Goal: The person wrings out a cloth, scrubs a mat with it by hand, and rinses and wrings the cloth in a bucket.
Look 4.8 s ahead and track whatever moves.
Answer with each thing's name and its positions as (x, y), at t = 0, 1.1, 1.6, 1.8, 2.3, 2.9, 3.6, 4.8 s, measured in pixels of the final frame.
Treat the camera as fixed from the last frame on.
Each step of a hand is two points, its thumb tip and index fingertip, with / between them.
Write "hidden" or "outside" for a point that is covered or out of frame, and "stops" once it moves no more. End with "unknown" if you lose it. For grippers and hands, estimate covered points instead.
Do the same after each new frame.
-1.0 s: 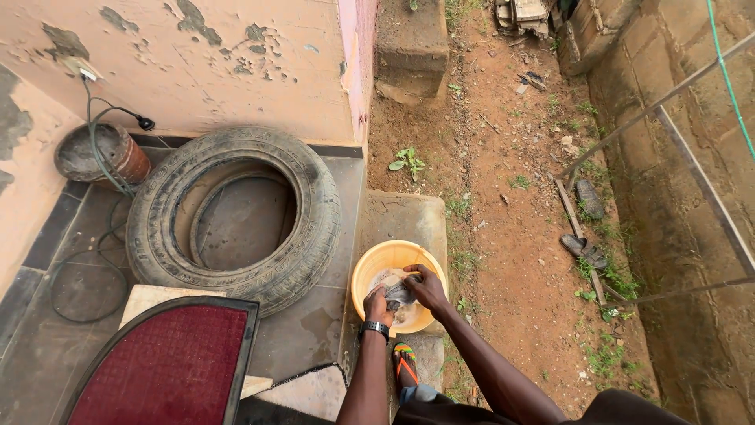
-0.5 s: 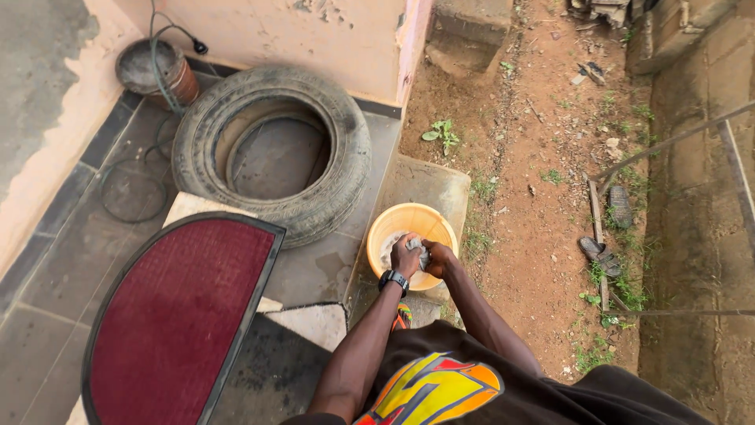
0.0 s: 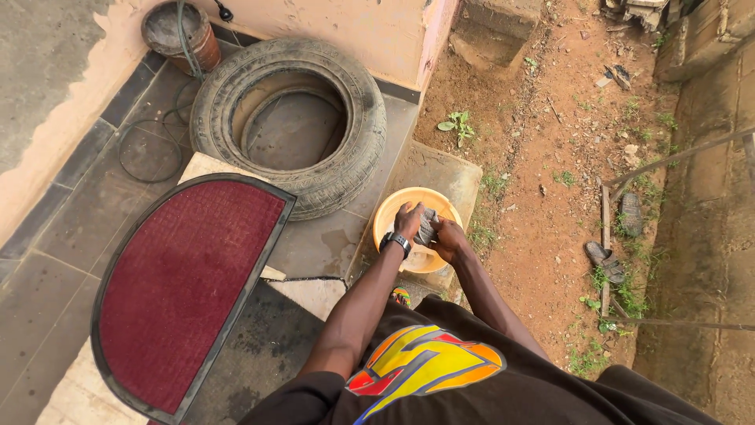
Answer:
small grey wet cloth: (427, 226) (436, 210) (425, 205) (430, 194) (433, 189) (435, 207) (418, 221) (431, 212)
left hand: (421, 201)/(413, 201) (439, 214)/(441, 202) (429, 179)/(420, 166) (420, 179)/(425, 179) (437, 179)/(440, 182) (422, 205)/(444, 176) (408, 225)/(424, 188) (426, 209)/(432, 189)
right hand: (432, 220)/(424, 216) (433, 200)/(423, 201) (434, 183)/(421, 190) (444, 179)/(426, 186) (438, 186)/(422, 208) (445, 193)/(433, 210) (419, 212)/(421, 220) (435, 201)/(425, 212)

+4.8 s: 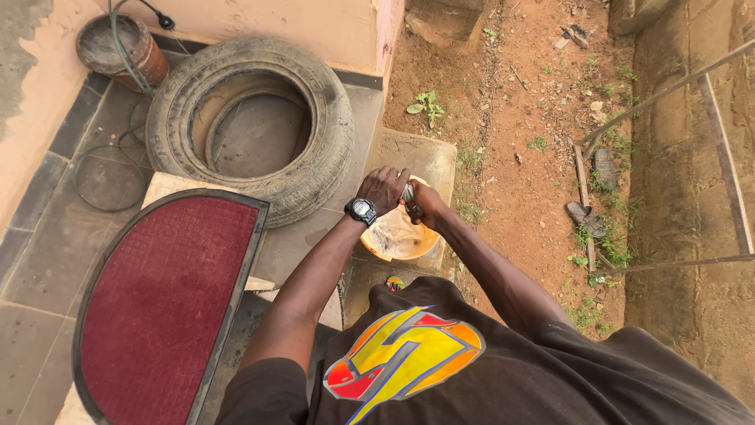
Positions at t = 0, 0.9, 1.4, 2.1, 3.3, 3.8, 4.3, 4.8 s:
small grey wet cloth: (408, 196) (406, 196) (406, 194) (410, 197) (408, 197) (409, 201) (413, 196) (383, 194)
left hand: (403, 193)/(405, 172) (402, 209)/(397, 203) (402, 213)/(399, 200) (399, 191)/(400, 184) (407, 196)/(399, 192) (412, 203)/(401, 207) (414, 198)/(408, 200) (371, 195)/(368, 189)
right hand: (410, 184)/(402, 197) (396, 184)/(406, 193) (394, 193)/(396, 194) (411, 182)/(412, 201) (411, 184)/(416, 202) (411, 186)/(417, 204) (412, 182)/(418, 196) (377, 196)/(388, 192)

